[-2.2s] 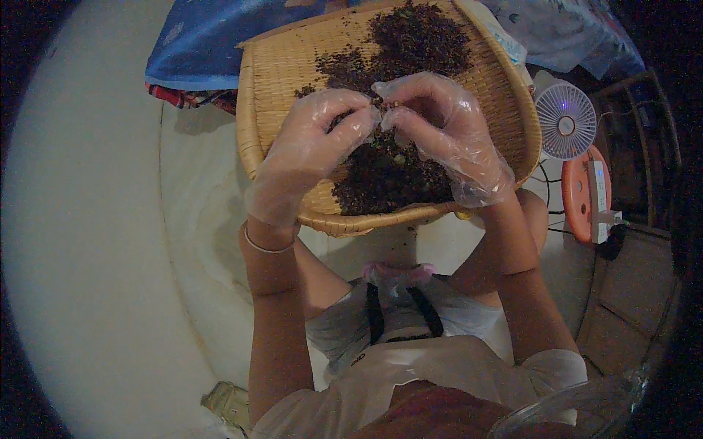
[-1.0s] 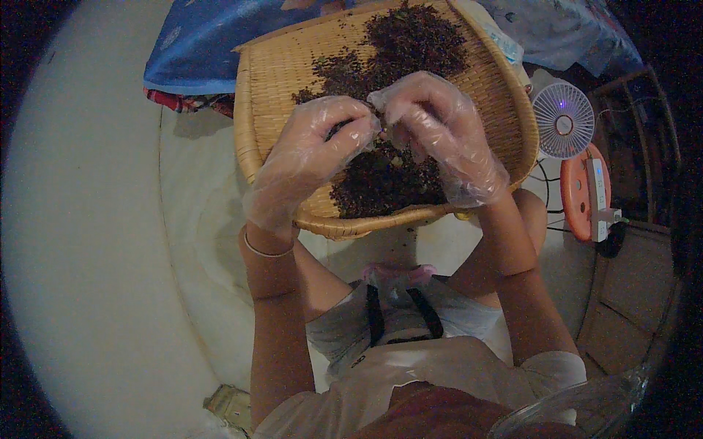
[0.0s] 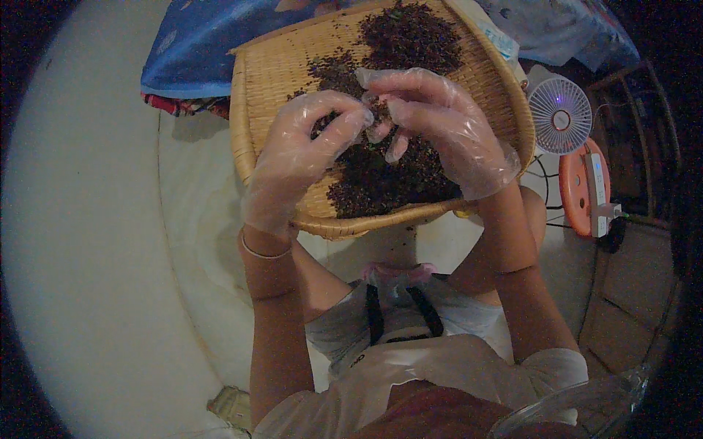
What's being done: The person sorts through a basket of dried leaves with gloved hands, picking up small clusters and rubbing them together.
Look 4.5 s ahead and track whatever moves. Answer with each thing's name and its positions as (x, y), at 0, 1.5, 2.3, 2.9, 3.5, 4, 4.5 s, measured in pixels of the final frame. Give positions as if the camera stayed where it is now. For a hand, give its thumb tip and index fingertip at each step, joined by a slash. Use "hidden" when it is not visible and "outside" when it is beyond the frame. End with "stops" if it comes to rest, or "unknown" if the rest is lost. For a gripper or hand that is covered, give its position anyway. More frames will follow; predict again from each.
small cluster of dark dried leaves: (371, 108) (362, 115) (366, 118) stops
left hand: (361, 117)/(358, 117) (363, 131)/(352, 136) (352, 132)/(349, 121) (357, 134)/(354, 128) (354, 132)/(352, 127) (352, 127)/(351, 129) (347, 130)/(349, 129)
right hand: (395, 109)/(370, 92) (381, 130)/(374, 112) (401, 104)/(381, 97) (391, 117)/(378, 101) (391, 116)/(381, 102) (382, 116)/(371, 110) (391, 114)/(381, 124)

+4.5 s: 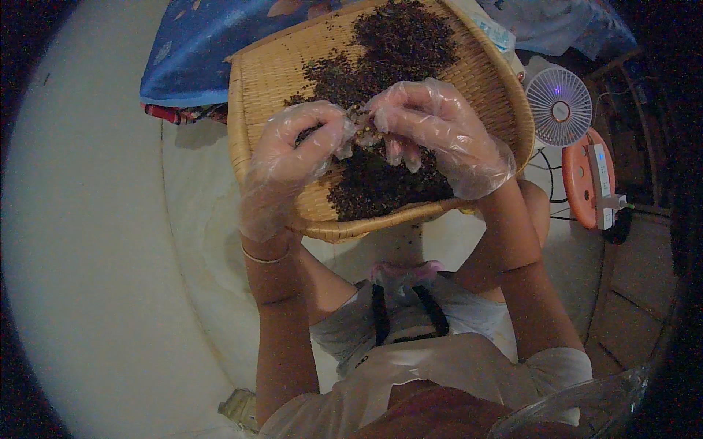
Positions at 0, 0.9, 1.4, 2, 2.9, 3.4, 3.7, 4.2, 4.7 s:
left hand: (341, 130)/(343, 129) (343, 118)/(345, 135) (345, 120)/(349, 132) (341, 119)/(345, 134) (351, 134)/(353, 142) (354, 139)/(351, 131) (352, 141)/(351, 137) (360, 145)/(356, 133) (359, 134)/(355, 118)
right hand: (384, 113)/(374, 123) (388, 103)/(364, 101) (381, 114)/(372, 122) (382, 110)/(371, 122) (376, 119)/(373, 113) (374, 124)/(370, 117) (373, 132)/(373, 131) (390, 104)/(390, 117) (383, 110)/(379, 118)

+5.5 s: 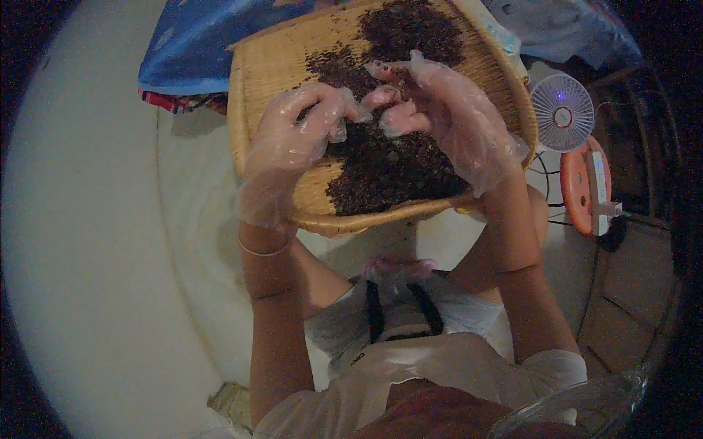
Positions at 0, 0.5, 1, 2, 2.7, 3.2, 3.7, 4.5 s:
small cluster of dark dried leaves: (311, 113) (318, 116) (322, 108) (347, 96) (354, 95) (355, 97) (350, 95) (345, 96)
left hand: (344, 101)/(350, 116) (310, 80)/(348, 96) (284, 65)/(350, 71) (365, 112)/(358, 72) (345, 105)/(351, 87) (339, 97)/(350, 93) (331, 96)/(345, 102) (341, 104)/(346, 97)
right hand: (427, 65)/(381, 76) (500, 28)/(441, 16) (435, 29)/(418, 13) (374, 91)/(367, 76) (378, 103)/(365, 87) (376, 99)/(373, 92) (377, 107)/(369, 84) (370, 92)/(360, 97)

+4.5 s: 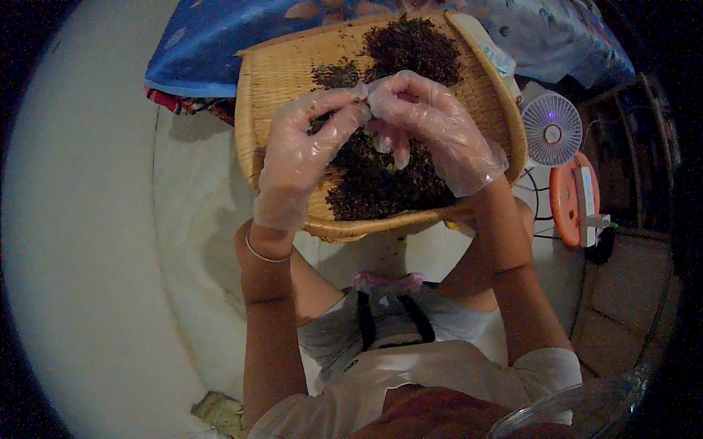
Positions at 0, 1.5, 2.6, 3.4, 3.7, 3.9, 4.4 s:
right hand: (388, 100)/(375, 105) (377, 120)/(376, 100) (387, 100)/(376, 108) (384, 104)/(374, 95) (404, 80)/(374, 87) (420, 67)/(370, 89) (429, 104)/(384, 64)

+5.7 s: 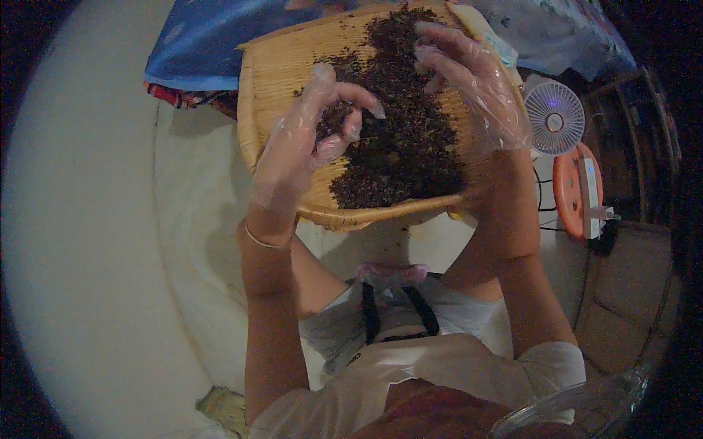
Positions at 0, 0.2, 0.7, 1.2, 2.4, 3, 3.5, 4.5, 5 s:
small cluster of dark dried leaves: (334, 119) (334, 120) (359, 117) (369, 90) (376, 101) (376, 107) (377, 107) (378, 109) (371, 106)
left hand: (321, 68)/(368, 111) (327, 68)/(374, 113) (349, 85)/(366, 112) (344, 85)/(359, 81) (378, 116)/(366, 110) (371, 118)/(373, 114) (371, 116)/(373, 116) (372, 118)/(370, 121) (369, 121)/(369, 122)
right hand: (420, 54)/(415, 40) (429, 59)/(432, 30) (367, 129)/(360, 103) (399, 86)/(386, 73) (385, 95)/(377, 89) (386, 95)/(380, 96) (389, 90)/(387, 100) (389, 87)/(380, 92) (387, 95)/(386, 98)

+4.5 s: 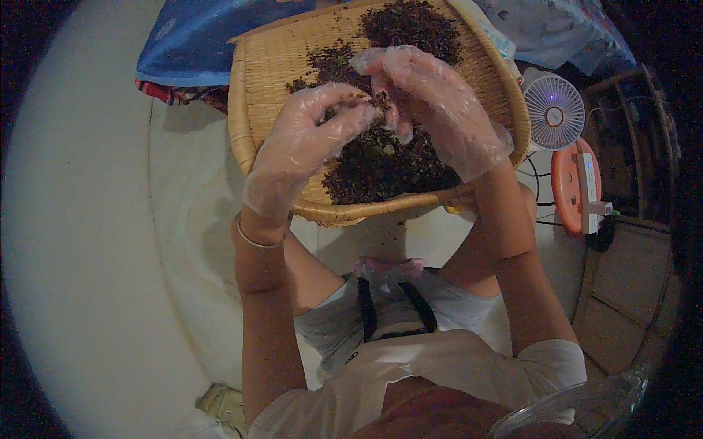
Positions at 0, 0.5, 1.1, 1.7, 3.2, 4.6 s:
small cluster of dark dried leaves: (377, 102) (368, 98) (362, 102) (366, 100) stops
right hand: (388, 80)/(379, 84) (386, 87)/(384, 90) (383, 88)/(385, 97) (379, 89)/(370, 92) (382, 105)/(391, 119) (387, 89)/(393, 111)

